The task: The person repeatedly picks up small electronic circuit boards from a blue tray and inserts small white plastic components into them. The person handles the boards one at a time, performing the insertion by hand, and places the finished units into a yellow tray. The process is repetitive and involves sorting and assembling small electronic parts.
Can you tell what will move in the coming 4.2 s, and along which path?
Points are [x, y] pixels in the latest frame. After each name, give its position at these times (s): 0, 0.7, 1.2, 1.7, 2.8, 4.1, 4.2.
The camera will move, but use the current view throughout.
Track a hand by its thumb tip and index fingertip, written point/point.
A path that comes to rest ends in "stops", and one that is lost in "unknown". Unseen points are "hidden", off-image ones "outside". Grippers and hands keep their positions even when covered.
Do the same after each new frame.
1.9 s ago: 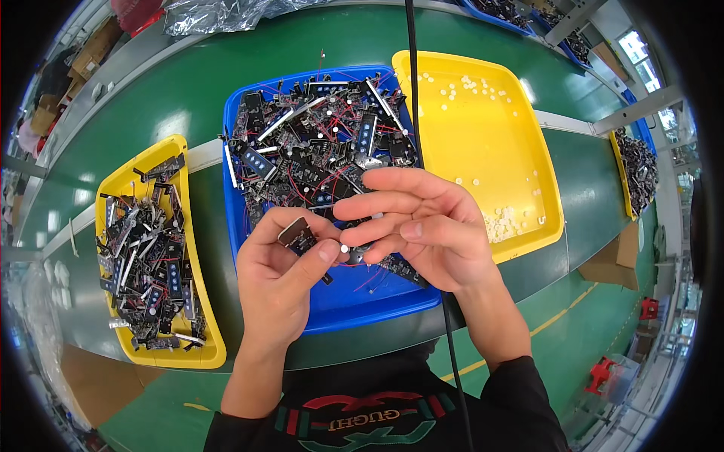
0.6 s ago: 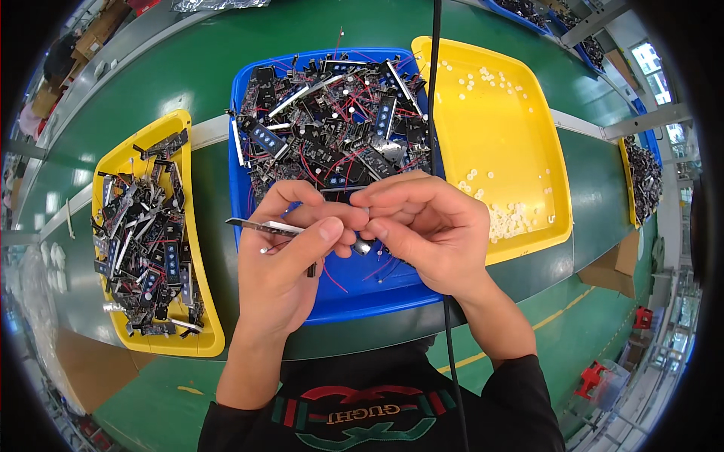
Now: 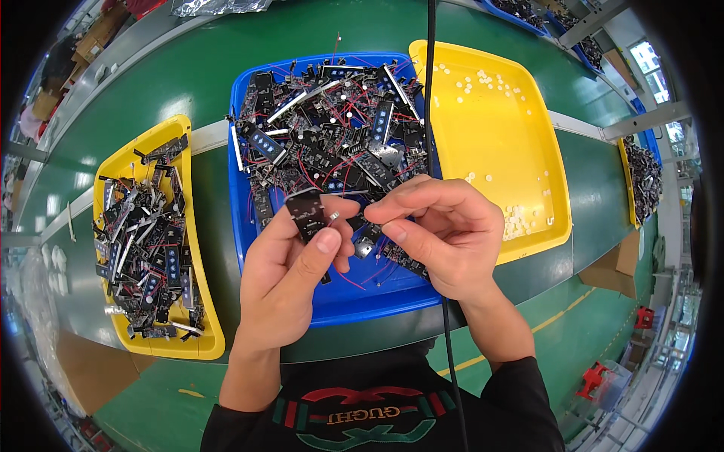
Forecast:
black circuit board with display: [309, 218] [338, 251] [343, 254] [327, 255] [296, 264] hidden hidden
small white plastic cap: [368, 225] [372, 234] [371, 257] [360, 266] [329, 252] hidden hidden
left hand: [328, 232]/[343, 208] [363, 256]/[370, 249] [364, 269]/[365, 261] [357, 269]/[353, 255] [326, 261]/[319, 244] [172, 340]/[155, 312] [172, 338]/[154, 311]
right hand: [395, 231]/[397, 197] [392, 240]/[395, 198] [382, 268]/[381, 215] [374, 272]/[384, 245] [524, 157]/[523, 136] [481, 182]/[485, 174] [481, 180]/[485, 171]

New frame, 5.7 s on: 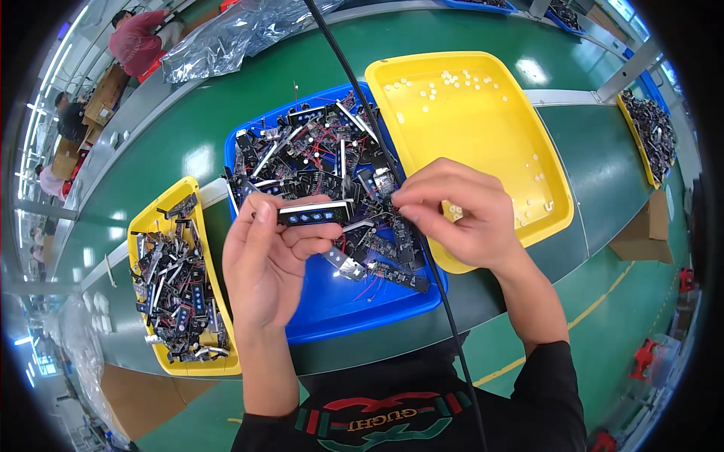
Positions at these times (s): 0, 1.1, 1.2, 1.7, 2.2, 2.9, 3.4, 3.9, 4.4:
black circuit board with display: [315, 214] [259, 245] [240, 257] [253, 249] [297, 235] [304, 316] [336, 306] [351, 327] [371, 346]
small white plastic cap: hidden hidden [326, 290] hidden hidden [368, 250] [353, 244] [357, 239] [373, 252]
left hand: [262, 207]/[278, 198] [226, 237]/[254, 221] [221, 241]/[241, 211] [208, 245]/[223, 186] [289, 240]/[266, 201] [328, 252]/[282, 250] [334, 259]/[286, 247] [348, 273]/[319, 275] [369, 302]/[360, 286]
right hand: [411, 209]/[400, 196] [391, 235]/[379, 228] [393, 248]/[382, 241] [358, 311]/[350, 298] [370, 302]/[356, 302] [378, 260]/[374, 241] [367, 252]/[359, 232] [369, 245]/[361, 219] [378, 260]/[392, 243]

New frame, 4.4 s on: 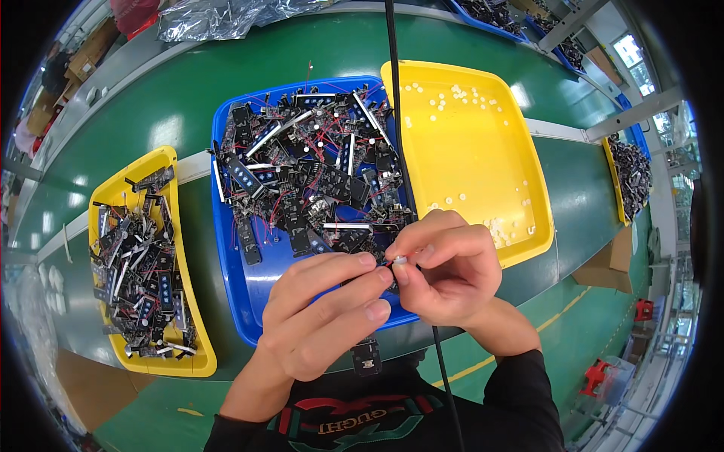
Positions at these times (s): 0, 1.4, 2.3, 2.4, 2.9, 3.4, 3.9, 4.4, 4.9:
black circuit board with display: [365, 354] [125, 192] [135, 189] stops
black circuit board with display: hidden hidden [289, 206] [289, 206] [278, 217] [252, 205] [284, 248] [299, 263] [291, 275]
handful of white plastic caps: hidden hidden [476, 237] [476, 235] [468, 233] [523, 197] [516, 205] [514, 215] [493, 232]
left hand: [381, 311]/[382, 296] [104, 196]/[101, 190] [325, 277]/[322, 238] [330, 277]/[319, 240] [305, 254]/[289, 248] [269, 252]/[232, 196] [297, 279]/[291, 226] [312, 297]/[310, 220] [274, 290]/[315, 222]
right hand: [392, 268]/[419, 254] [470, 173]/[462, 163] [473, 250]/[493, 216] [470, 252]/[482, 221] [473, 243]/[471, 227] [531, 197]/[525, 193] [525, 193]/[505, 179] [519, 195]/[500, 185] [526, 206]/[510, 195]

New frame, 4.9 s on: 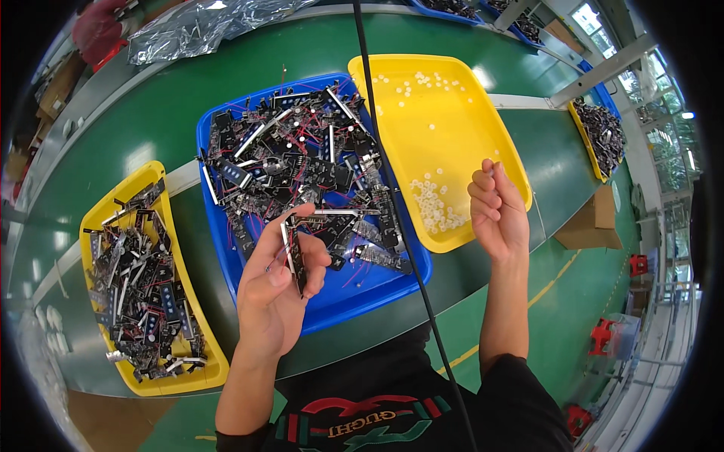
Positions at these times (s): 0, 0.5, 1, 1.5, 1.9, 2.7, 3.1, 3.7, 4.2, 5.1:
black circuit board with display: [294, 258] [296, 249] [304, 243] [288, 251] [292, 257] [298, 259] [311, 281] hidden hidden hidden
black circuit board with display: [319, 245] [319, 245] [319, 245] [319, 245] [319, 245] [319, 245] [319, 245] [319, 245] [319, 245] [275, 242]
handful of white plastic caps: [474, 197] [448, 220] [409, 252] [399, 279] hidden hidden hidden [427, 257] [426, 255] [423, 250]
small white plastic cap: hidden [450, 204] [387, 262] [354, 276] [346, 277] [357, 267] hidden hidden hidden hidden
left hand: [282, 268]/[309, 209] [252, 237]/[304, 197] [316, 258]/[301, 199] [316, 259]/[287, 217] [319, 260]/[282, 230] [328, 266]/[290, 226] [334, 291]/[309, 236] [135, 300]/[122, 274] [161, 289]/[139, 264] [313, 255]/[306, 229]
right hand: [500, 169]/[484, 162] [462, 206]/[440, 191] [396, 264]/[383, 253] [360, 281]/[355, 265] [356, 283]/[352, 271] [356, 268]/[357, 252] [381, 263]/[382, 245] [416, 217]/[391, 205] [421, 218]/[396, 226] [410, 248]/[392, 237]

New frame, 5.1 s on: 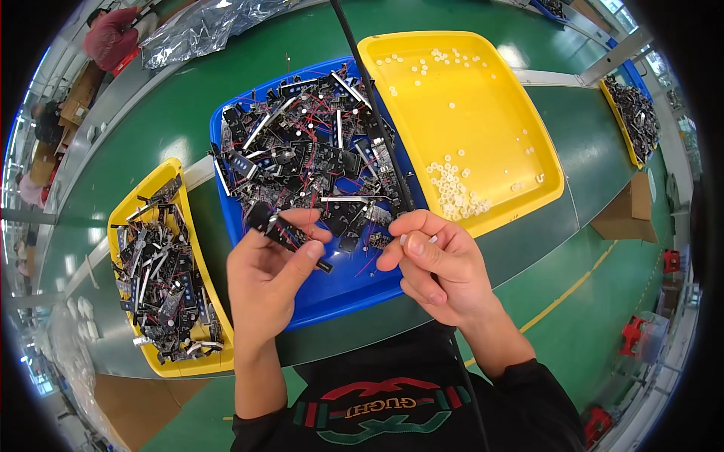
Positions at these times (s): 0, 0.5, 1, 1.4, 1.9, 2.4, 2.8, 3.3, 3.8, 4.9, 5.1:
black circuit board with display: [283, 232] [287, 242] [337, 257] [317, 278] [300, 278] [292, 293] [294, 306] [179, 317] [112, 263] stops
black circuit board with display: hidden hidden hidden hidden hidden hidden hidden hidden hidden [297, 208] [275, 210]
handful of white plastic caps: [432, 241] [414, 241] [407, 254] [399, 259] [398, 265] [394, 266] [397, 262] [401, 260] [405, 258] [429, 264] [426, 265]
small white plastic cap: [404, 240] [380, 244] [363, 253] [356, 264] [353, 270] [353, 270] [291, 276] [221, 281] hidden hidden hidden
left hand: [316, 245]/[310, 219] [314, 249]/[326, 232] [350, 268]/[348, 224] [346, 274]/[348, 247] [343, 268]/[337, 258] [345, 277]/[342, 265] [352, 284]/[349, 266] [218, 289]/[203, 285] [131, 289]/[105, 282] [291, 228]/[282, 199] [284, 230]/[277, 199]
right hand: [417, 238]/[397, 226] [389, 245]/[375, 235] [372, 259]/[359, 242] [364, 267]/[354, 256] [364, 273]/[353, 260] [364, 276]/[362, 264] [365, 271]/[366, 262] [406, 223]/[401, 245] [401, 221]/[369, 216] [423, 228]/[388, 221] [417, 228]/[383, 228]

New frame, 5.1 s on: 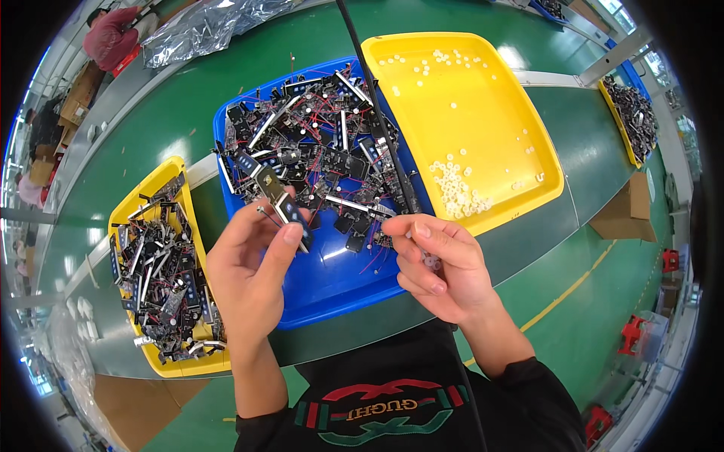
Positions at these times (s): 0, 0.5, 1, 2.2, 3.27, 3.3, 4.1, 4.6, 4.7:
black circuit board with display: [283, 206] [306, 222] [345, 238] [343, 238] hidden hidden hidden hidden hidden
black circuit board with display: [350, 206] [350, 206] [350, 206] [350, 206] [350, 206] [350, 206] [338, 211] [349, 228] [344, 230]
handful of white plastic caps: [431, 261] [427, 253] [422, 245] [401, 267] [408, 256] [417, 262] [438, 267] [432, 267] hidden
small white plastic cap: hidden [396, 246] [385, 245] [363, 262] hidden hidden hidden hidden hidden
left hand: [292, 226]/[284, 195] [297, 230]/[311, 201] [346, 254]/[336, 236] [347, 258]/[343, 250] [176, 284]/[156, 271] [195, 279]/[175, 266] [333, 227]/[332, 199] [321, 226]/[326, 214] [312, 221]/[322, 213]
right hand: [422, 225]/[389, 224] [408, 250]/[389, 234] [396, 249]/[383, 233] [361, 277]/[364, 257] [412, 226]/[382, 219] [418, 224]/[386, 224] [432, 234]/[399, 239] stops

